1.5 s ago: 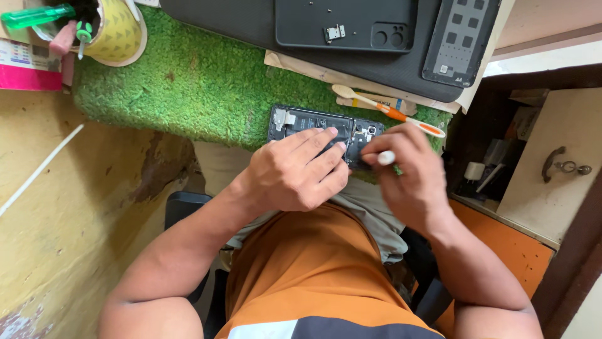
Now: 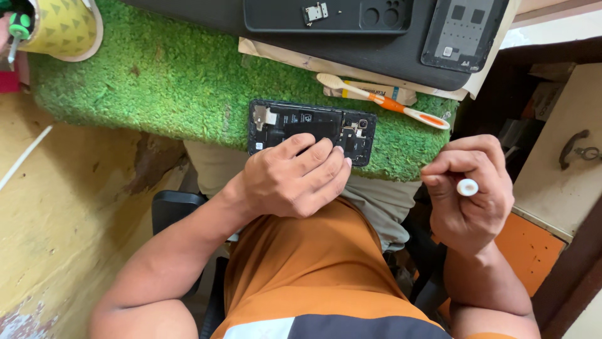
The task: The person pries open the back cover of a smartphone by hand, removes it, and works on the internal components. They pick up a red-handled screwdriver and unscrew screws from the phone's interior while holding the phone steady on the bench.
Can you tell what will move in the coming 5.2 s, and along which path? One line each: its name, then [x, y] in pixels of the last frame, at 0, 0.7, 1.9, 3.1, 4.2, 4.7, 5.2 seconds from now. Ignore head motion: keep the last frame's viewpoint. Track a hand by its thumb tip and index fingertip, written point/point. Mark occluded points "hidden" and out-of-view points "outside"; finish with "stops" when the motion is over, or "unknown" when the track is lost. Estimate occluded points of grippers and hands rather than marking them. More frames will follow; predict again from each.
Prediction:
red-handled screwdriver with white cap: [467, 186] [471, 194] [469, 198] [415, 187] [417, 148] [421, 144] [417, 169]
left hand: [332, 176]/[342, 161] [336, 180]/[344, 168] [343, 174]/[357, 158] [332, 171]/[347, 152] stops
right hand: [425, 165]/[433, 167] [423, 171]/[437, 173] [422, 176]/[437, 179] [389, 190]/[394, 167] [385, 145]/[391, 146] [397, 147]/[396, 151] [385, 164]/[393, 156]

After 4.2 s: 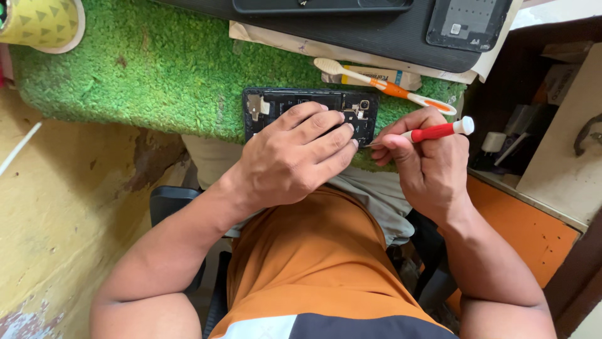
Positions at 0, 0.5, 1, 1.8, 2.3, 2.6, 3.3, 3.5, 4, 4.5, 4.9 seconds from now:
red-handled screwdriver with white cap: [425, 135] [430, 130] [425, 157] [412, 124] [428, 146] [423, 132] [460, 129] [495, 131] [418, 154] [389, 152] [390, 153]
right hand: [390, 132]/[397, 133] [403, 133]/[402, 138] [391, 152]/[399, 144] [380, 132]/[386, 141] [398, 142]/[402, 137] [390, 129]/[396, 130] [448, 127]/[440, 125] [477, 131]/[468, 126] [413, 145]/[405, 130] [381, 139]/[384, 128] [375, 149]/[385, 133]

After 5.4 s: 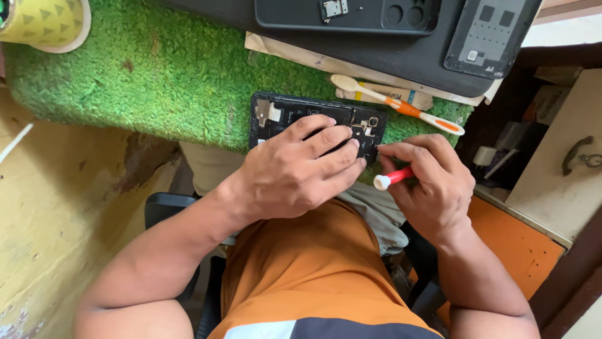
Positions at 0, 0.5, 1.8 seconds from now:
red-handled screwdriver with white cap: [396, 176] [404, 190] [447, 147]
left hand: [341, 178]/[357, 159] [343, 176]/[360, 155] [352, 174]/[372, 148]
right hand: [382, 159]/[388, 147] [395, 157]/[391, 144] [433, 152]/[458, 134]

